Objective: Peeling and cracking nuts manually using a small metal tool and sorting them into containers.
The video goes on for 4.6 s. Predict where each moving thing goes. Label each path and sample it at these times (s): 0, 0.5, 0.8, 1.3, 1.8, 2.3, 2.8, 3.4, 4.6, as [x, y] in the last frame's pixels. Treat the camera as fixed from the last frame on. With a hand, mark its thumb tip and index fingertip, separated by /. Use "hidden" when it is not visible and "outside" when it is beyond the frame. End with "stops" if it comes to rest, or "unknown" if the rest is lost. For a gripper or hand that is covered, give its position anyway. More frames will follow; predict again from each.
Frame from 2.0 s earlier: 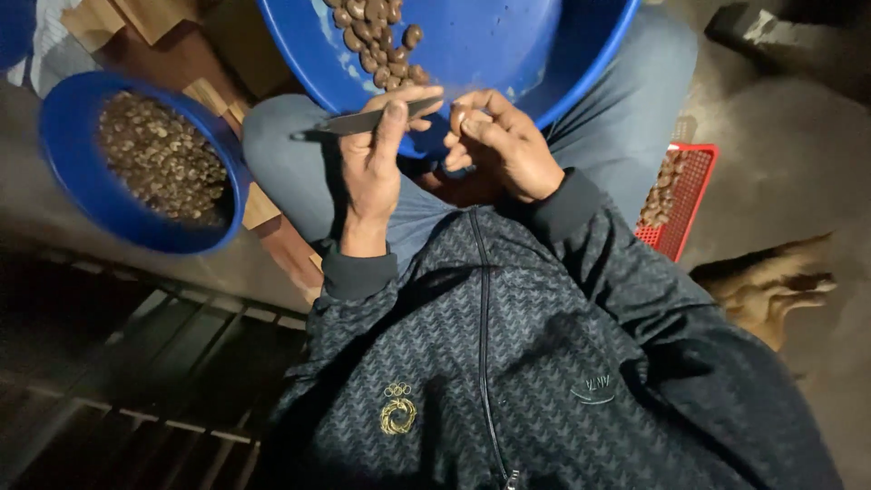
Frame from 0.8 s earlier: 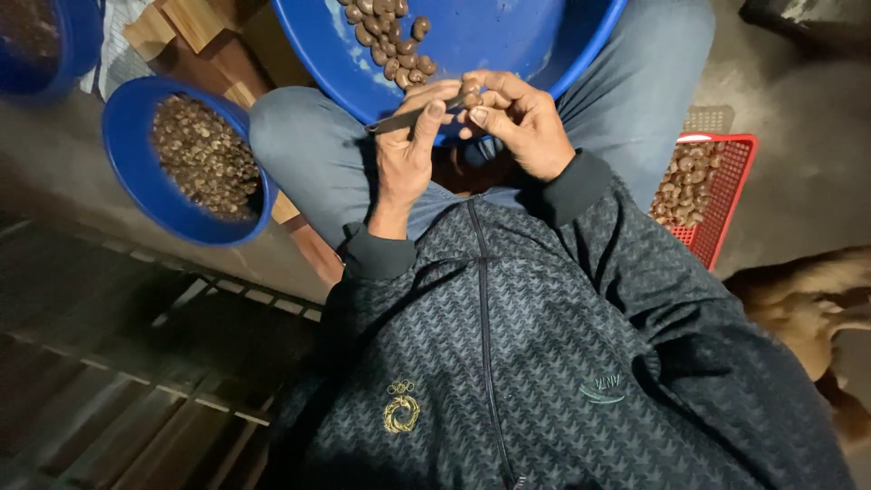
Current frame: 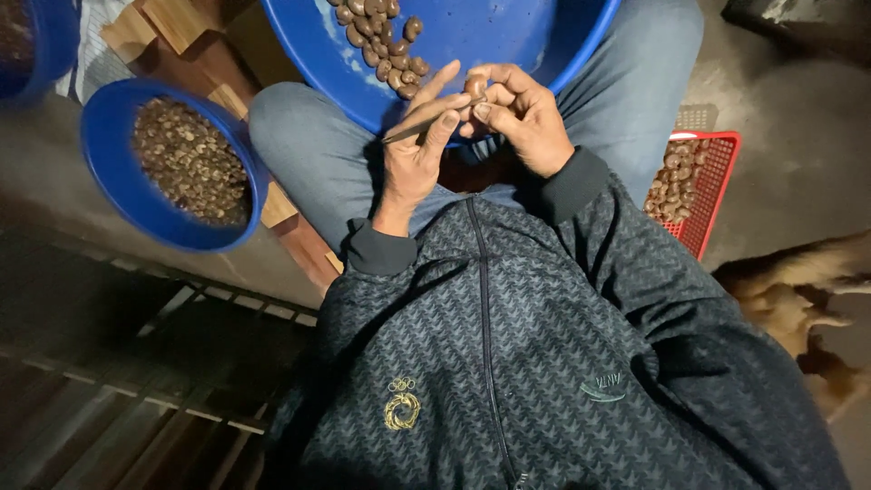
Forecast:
right hand: [481, 112]/[472, 76] [477, 119]/[475, 79] [467, 125]/[472, 84] [463, 122]/[478, 85] [468, 121]/[489, 85] [469, 119]/[489, 86] [477, 113]/[493, 89] [474, 108]/[486, 83] [496, 93]/[486, 74]

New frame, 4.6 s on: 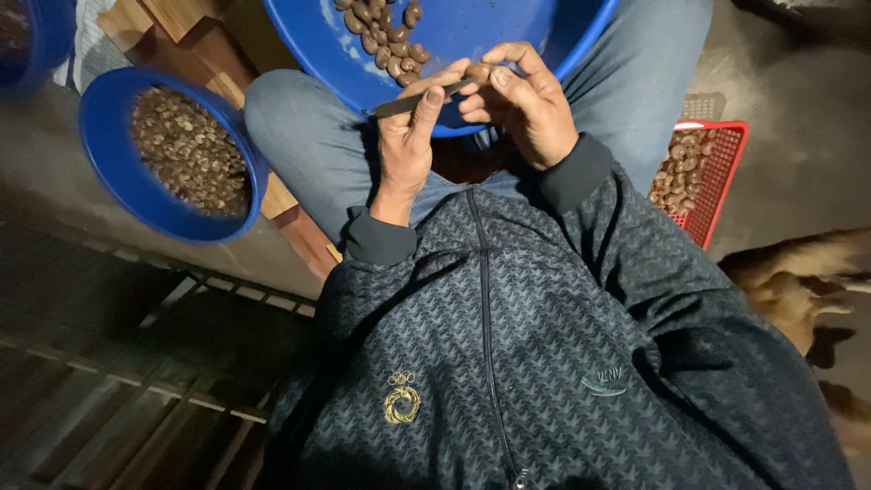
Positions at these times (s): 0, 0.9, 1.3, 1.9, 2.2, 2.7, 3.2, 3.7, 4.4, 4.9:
right hand: [500, 78]/[489, 59] [482, 100]/[480, 68] [479, 105]/[478, 70] [474, 105]/[473, 67] [473, 105]/[475, 69] [473, 108]/[475, 73] [479, 93]/[472, 62] [472, 99]/[469, 69] [475, 94]/[468, 71] [479, 94]/[470, 64]

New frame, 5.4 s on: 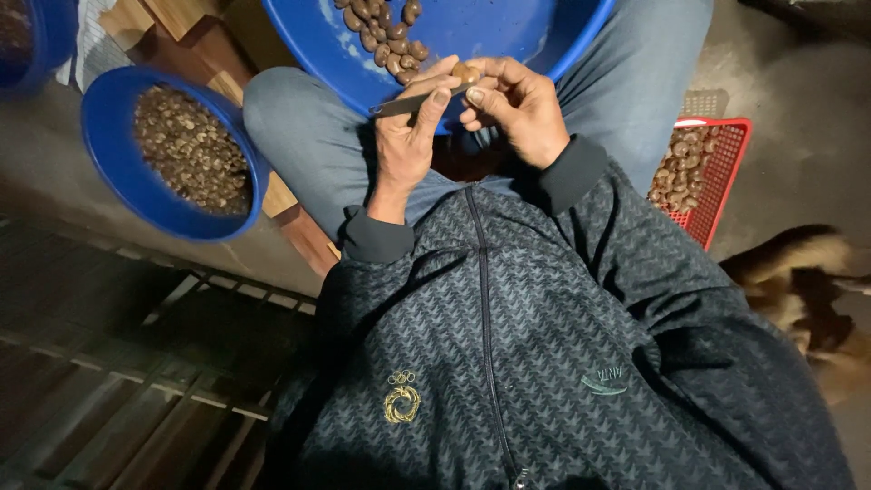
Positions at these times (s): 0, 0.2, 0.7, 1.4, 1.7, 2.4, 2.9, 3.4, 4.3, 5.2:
small flat metal knife: [421, 101] [416, 100] [417, 101] [409, 98] [407, 99] [403, 98] [398, 94] [396, 92] [405, 92] [403, 88]
left hand: [447, 96]/[455, 81] [444, 94]/[452, 77] [444, 95]/[452, 79] [433, 91]/[444, 76] [430, 93]/[442, 75] [425, 87]/[439, 70] [419, 86]/[438, 70] [414, 86]/[435, 70] [432, 89]/[441, 74] [426, 85]/[437, 68]

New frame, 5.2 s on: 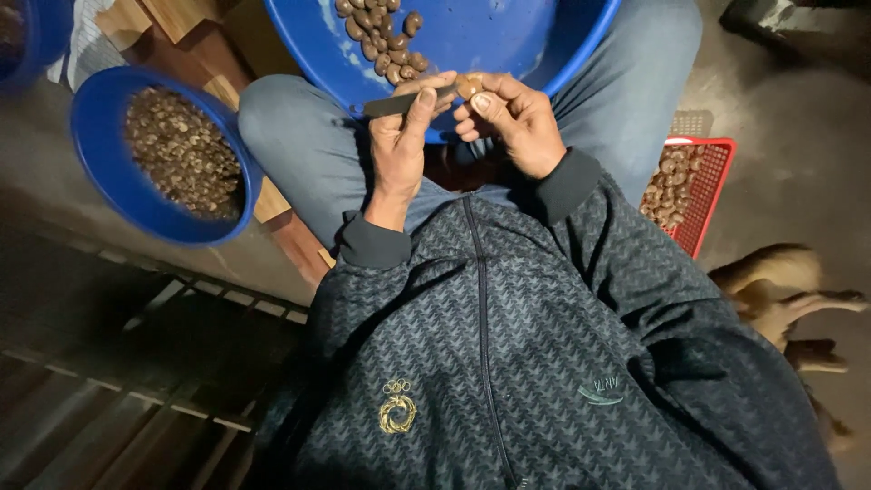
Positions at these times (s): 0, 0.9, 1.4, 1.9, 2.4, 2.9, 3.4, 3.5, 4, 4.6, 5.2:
small flat metal knife: [408, 101] [385, 91] [355, 100] [310, 83] [332, 80] [391, 90] [402, 95] [409, 98] [404, 97] [408, 103] [401, 99]
left hand: [431, 99]/[442, 83] [401, 85]/[414, 68] [371, 93]/[379, 62] [320, 69]/[341, 41] [346, 60]/[372, 44] [409, 81]/[431, 66] [418, 89]/[438, 74] [424, 90]/[442, 77] [426, 88]/[444, 83] [424, 91]/[441, 86] [416, 89]/[437, 80]
right hand: [481, 102]/[466, 81] [738, 142]/[744, 131] [773, 83]/[846, 54] [402, 43]/[386, 16] [416, 37]/[407, 13] [473, 81]/[461, 60] [462, 102]/[463, 65] [461, 103]/[462, 66] [460, 108]/[461, 72] [460, 108]/[457, 75] [458, 110]/[454, 77]

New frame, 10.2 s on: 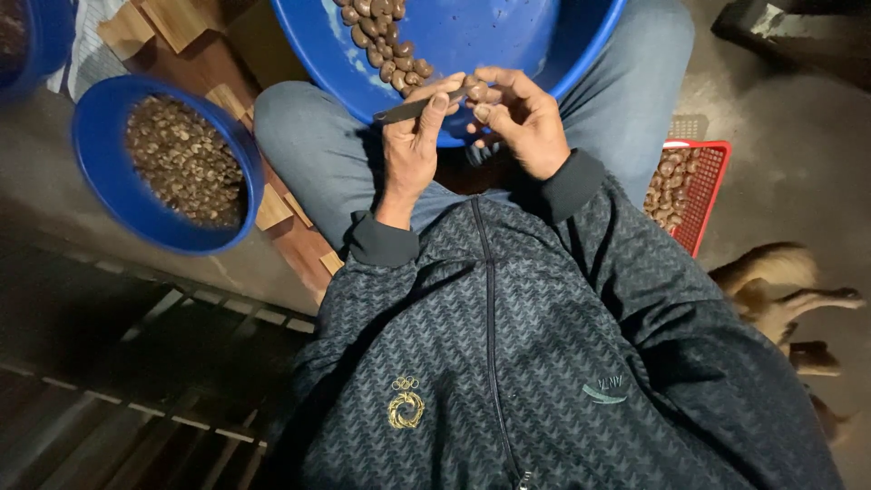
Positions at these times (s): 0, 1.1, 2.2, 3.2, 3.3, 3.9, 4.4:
right hand: [483, 113]/[481, 74] [487, 113]/[481, 89] [486, 116]/[476, 95] [494, 106]/[474, 94] [493, 106]/[472, 100] [486, 108]/[471, 86] [482, 113]/[479, 76]

